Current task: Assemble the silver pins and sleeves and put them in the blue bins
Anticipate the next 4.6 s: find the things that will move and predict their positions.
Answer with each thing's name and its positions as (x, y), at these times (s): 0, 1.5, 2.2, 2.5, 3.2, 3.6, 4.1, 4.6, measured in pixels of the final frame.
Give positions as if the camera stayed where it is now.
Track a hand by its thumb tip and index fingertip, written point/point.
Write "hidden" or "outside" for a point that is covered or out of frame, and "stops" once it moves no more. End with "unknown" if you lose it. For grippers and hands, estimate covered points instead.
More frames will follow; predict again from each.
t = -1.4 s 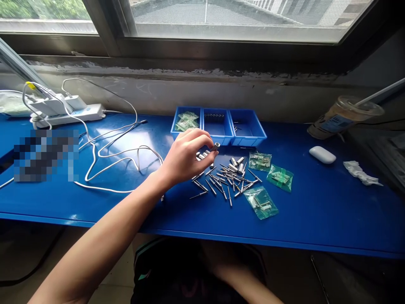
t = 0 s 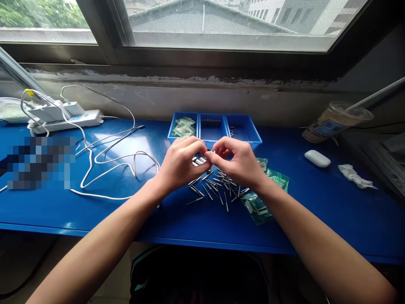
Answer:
left hand: (211, 157)/(205, 158) (206, 153)/(205, 152) (206, 153)/(204, 151) (205, 154)/(204, 151) (202, 150)/(202, 148) stops
right hand: (203, 157)/(212, 157) (208, 125)/(203, 125) (208, 123)/(203, 124) (208, 119)/(204, 117) (235, 203)/(230, 206) (230, 198)/(232, 207) (228, 200)/(227, 204) (226, 196)/(226, 200)

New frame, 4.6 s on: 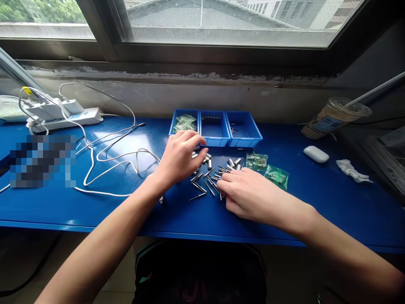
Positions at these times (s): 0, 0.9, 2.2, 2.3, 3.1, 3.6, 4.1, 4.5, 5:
thin silver pin: hidden (214, 152) (242, 126) (240, 131) hidden hidden hidden hidden hidden
thin silver pin: (209, 188) (209, 188) (209, 188) (209, 188) hidden hidden hidden hidden (213, 175)
left hand: (205, 148)/(205, 146) (213, 154)/(212, 157) (212, 151)/(210, 155) (212, 152)/(210, 155) (205, 150)/(205, 153) (207, 152)/(207, 154) (208, 153)/(208, 155) (208, 154)/(208, 155) (204, 142)/(204, 146)
right hand: (228, 192)/(228, 196) (217, 156)/(216, 155) (248, 124)/(250, 131) (246, 128)/(248, 132) (207, 189)/(202, 181) (212, 192)/(214, 187) (212, 185)/(216, 185) (212, 186)/(215, 186) (214, 169)/(215, 171)

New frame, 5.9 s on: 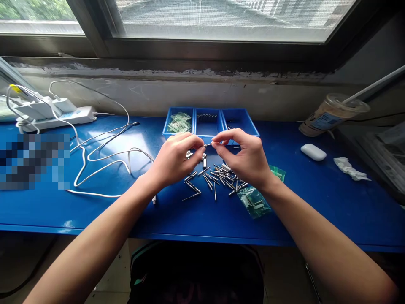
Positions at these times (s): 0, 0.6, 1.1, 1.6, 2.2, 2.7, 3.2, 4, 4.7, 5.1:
thin silver pin: (208, 145) (208, 142) (238, 131) hidden hidden hidden hidden hidden hidden hidden
short silver sleeve: (226, 161) (226, 161) (226, 161) (226, 161) (225, 159) (220, 154) (214, 147) (208, 148) (215, 126) (203, 120)
right hand: (215, 144)/(212, 143) (212, 143)/(211, 138) (244, 119)/(247, 134) (227, 150)/(235, 156) (224, 156)/(224, 157) (222, 150)/(218, 150) (215, 143)/(213, 142) (204, 151)/(213, 148) (213, 127)/(214, 124) (206, 121)/(202, 120)

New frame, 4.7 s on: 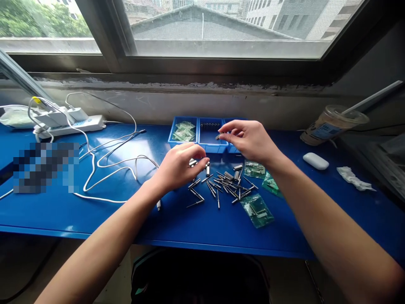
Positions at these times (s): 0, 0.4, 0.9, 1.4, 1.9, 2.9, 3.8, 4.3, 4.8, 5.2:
short silver sleeve: (218, 137) (206, 129) (205, 125) hidden hidden hidden hidden hidden hidden hidden
thin silver pin: hidden hidden hidden hidden hidden (208, 179) (208, 156) (211, 158) stops
right hand: (216, 136)/(217, 134) (209, 130)/(205, 129) (210, 128)/(206, 128) (208, 127)/(205, 126) (216, 144)/(215, 145) (213, 181)/(207, 181) (225, 161)/(209, 157) (216, 157)/(216, 154) (213, 161)/(214, 156) (213, 161)/(216, 155)

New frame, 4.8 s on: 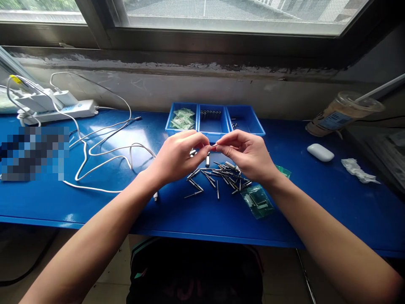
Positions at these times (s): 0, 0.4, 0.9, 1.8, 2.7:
thin silver pin: (212, 148) (213, 146) (215, 145) (215, 147) (221, 143)
left hand: (209, 147)/(207, 150) (210, 149)/(207, 150) (209, 149)/(207, 152) (204, 151)/(208, 152) (210, 149)/(215, 142)
right hand: (214, 149)/(215, 144) (214, 148)/(218, 143) (216, 145)/(222, 148) (214, 144)/(221, 154) (224, 133)/(230, 150)

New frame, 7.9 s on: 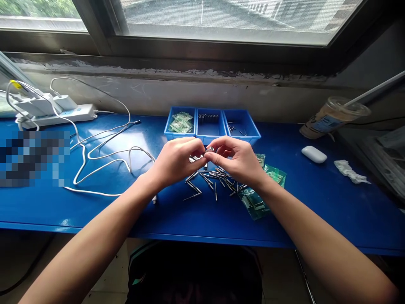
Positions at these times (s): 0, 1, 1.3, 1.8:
left hand: (208, 156)/(201, 158) (208, 154)/(202, 158) (208, 155)/(205, 156) (205, 157)/(207, 150)
right hand: (203, 159)/(206, 150) (206, 156)/(207, 143) (207, 156)/(211, 145) (206, 159)/(208, 132)

